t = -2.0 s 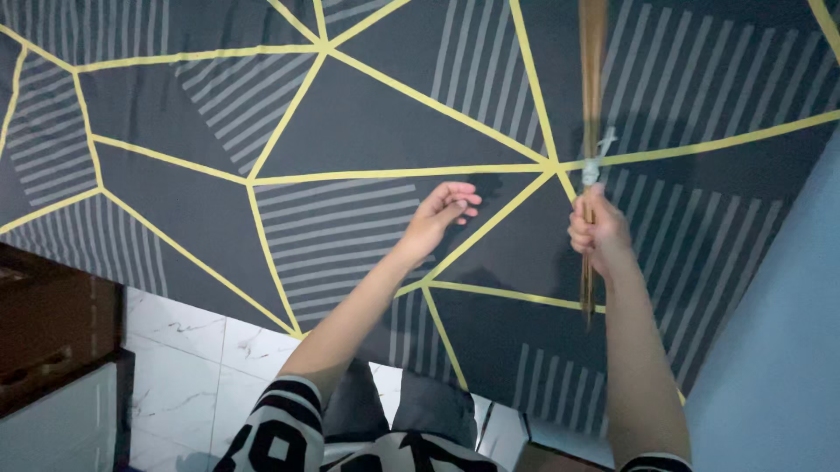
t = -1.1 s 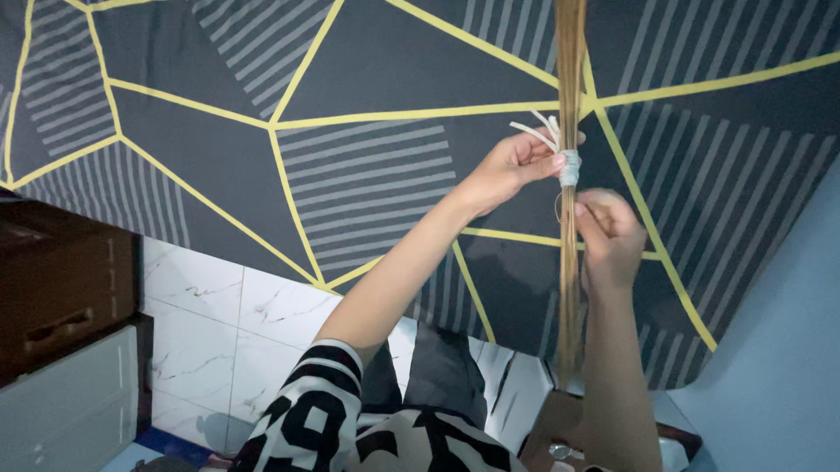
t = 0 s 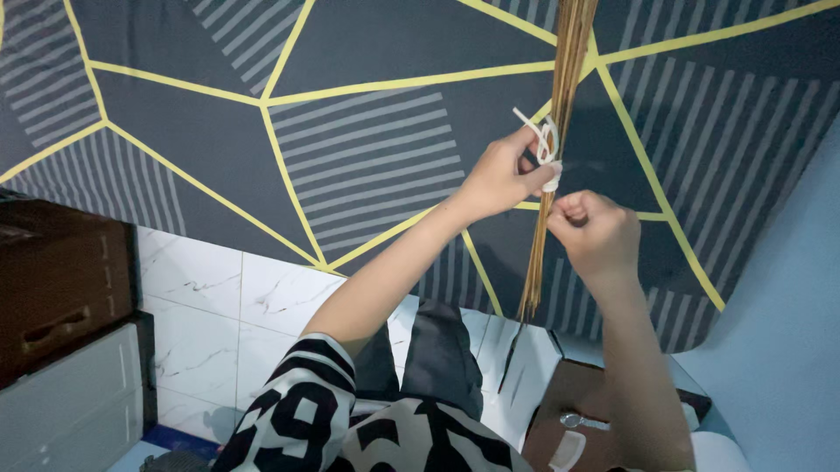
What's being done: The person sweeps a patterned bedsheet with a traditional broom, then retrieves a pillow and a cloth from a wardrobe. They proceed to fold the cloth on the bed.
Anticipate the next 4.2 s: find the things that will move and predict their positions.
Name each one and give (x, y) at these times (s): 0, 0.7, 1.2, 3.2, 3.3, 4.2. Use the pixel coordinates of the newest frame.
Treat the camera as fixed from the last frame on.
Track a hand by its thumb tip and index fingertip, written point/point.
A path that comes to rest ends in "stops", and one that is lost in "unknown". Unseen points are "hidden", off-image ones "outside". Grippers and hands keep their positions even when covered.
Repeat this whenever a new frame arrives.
stick broom tied with white cord: (550, 174) (530, 165) (529, 168) outside outside outside
left hand: (555, 167)/(545, 156) (530, 154)/(526, 143) (531, 156)/(528, 148) outside outside outside
right hand: (551, 211)/(561, 210) (537, 236)/(552, 240) (542, 263)/(550, 259) outside outside outside

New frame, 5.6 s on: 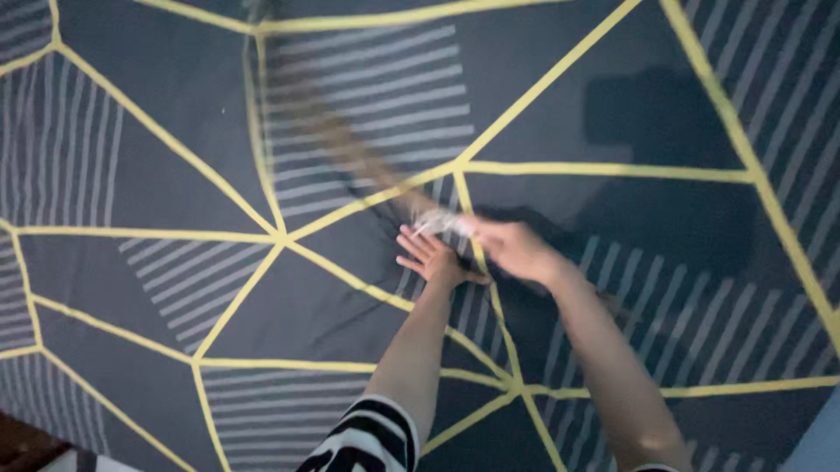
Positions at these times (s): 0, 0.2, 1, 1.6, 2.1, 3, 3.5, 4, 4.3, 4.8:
stick broom tied with white cord: (453, 224) (549, 186) (527, 346) outside outside outside outside outside (246, 439) outside
left hand: (486, 285)/(424, 226) (490, 281)/(413, 225) (338, 333)/(328, 313) (236, 439)/(230, 430) outside outside outside outside outside outside
right hand: (487, 239)/(473, 224) (564, 216)/(569, 198) (515, 363)/(523, 345) outside outside outside outside outside (244, 453)/(260, 458) (311, 469)/outside

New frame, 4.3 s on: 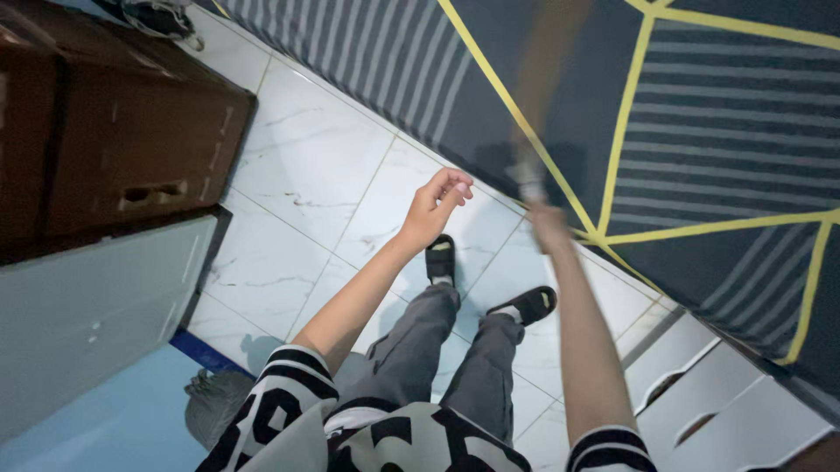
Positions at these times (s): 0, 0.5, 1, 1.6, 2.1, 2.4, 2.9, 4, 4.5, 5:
stick broom tied with white cord: (532, 187) (722, 190) (789, 60) outside outside outside outside outside outside (750, 4)
left hand: (462, 187)/(468, 184) (437, 108)/(448, 110) outside/(571, 9) outside outside outside outside outside outside outside
right hand: (534, 198)/(535, 215) (711, 186)/(682, 191) (789, 86)/(751, 104) outside/(674, 18) outside outside outside outside outside (719, 34)/(698, 44)

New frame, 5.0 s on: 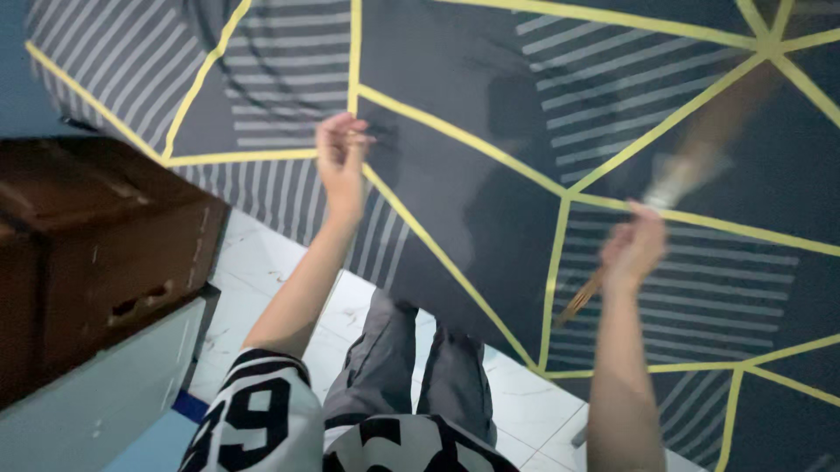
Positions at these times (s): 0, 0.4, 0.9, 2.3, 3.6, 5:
stick broom tied with white cord: (659, 197) (441, 278) (456, 280) (341, 325) (325, 226) (333, 1)
left hand: (361, 135)/(350, 121) (424, 218)/(425, 203) (366, 248)/(367, 236) (231, 267)/(227, 259) (194, 285)/(191, 278) (130, 129)/(127, 121)
right hand: (635, 218)/(617, 224) (465, 286)/(464, 287) (459, 296)/(457, 301) (355, 325)/(365, 326) (339, 240)/(347, 253) (338, 29)/(341, 47)

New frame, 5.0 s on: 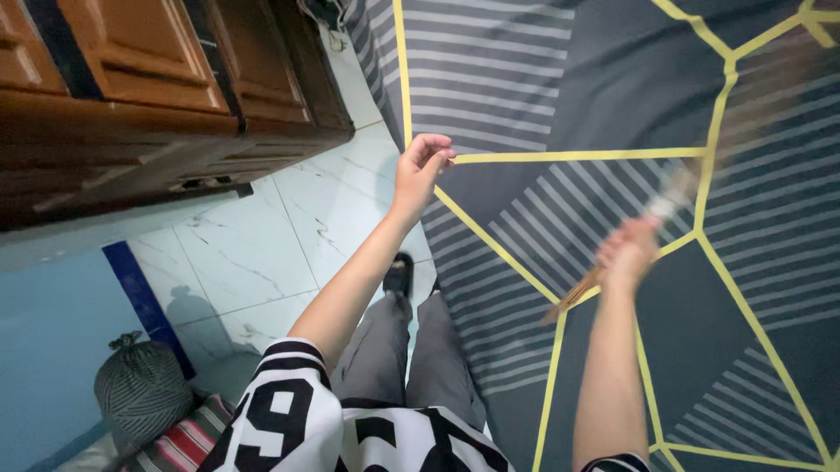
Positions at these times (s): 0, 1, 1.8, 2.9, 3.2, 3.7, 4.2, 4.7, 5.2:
stick broom tied with white cord: (660, 208) (446, 179) (665, 130) (704, 4) outside outside outside outside outside
left hand: (442, 154)/(445, 145) (459, 14)/(465, 4) (522, 2)/outside (619, 62)/outside (737, 12)/outside (711, 23)/outside (703, 31)/outside (693, 40)/outside (697, 41)/outside
right hand: (640, 222)/(630, 233) (448, 183)/(446, 203) (657, 148)/(635, 159) (703, 20)/(681, 45) outside outside outside outside outside

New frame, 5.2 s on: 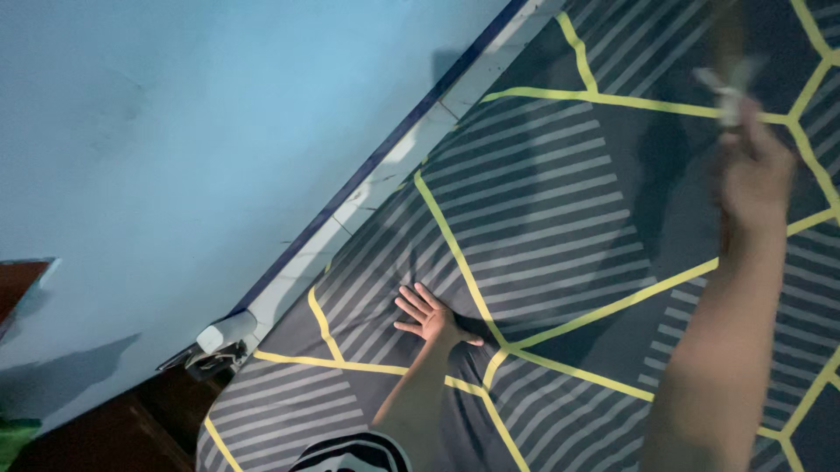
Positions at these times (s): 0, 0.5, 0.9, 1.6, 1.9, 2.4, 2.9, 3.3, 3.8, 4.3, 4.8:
stick broom tied with white cord: (732, 108) (674, 180) (514, 243) (627, 331) (567, 296) (632, 227) (633, 113) (597, 145) (521, 277) (510, 337) (426, 427)
left hand: (483, 342)/(411, 287) (483, 340)/(411, 285) (484, 337)/(412, 281) (488, 337)/(418, 275) (486, 334)/(415, 273) (483, 336)/(413, 279) (483, 341)/(411, 286) (484, 342)/(414, 285) (486, 338)/(414, 281) (489, 332)/(419, 271) (287, 437)/(271, 423)
right hand: (743, 141)/(748, 104) (690, 193)/(667, 185) (543, 264)/(555, 239) (599, 325)/(607, 311) (571, 331)/(582, 306) (639, 254)/(638, 224) (663, 124)/(653, 122) (615, 160)/(599, 155) (523, 303)/(531, 273) (522, 361)/(525, 339) (425, 456)/(420, 439)

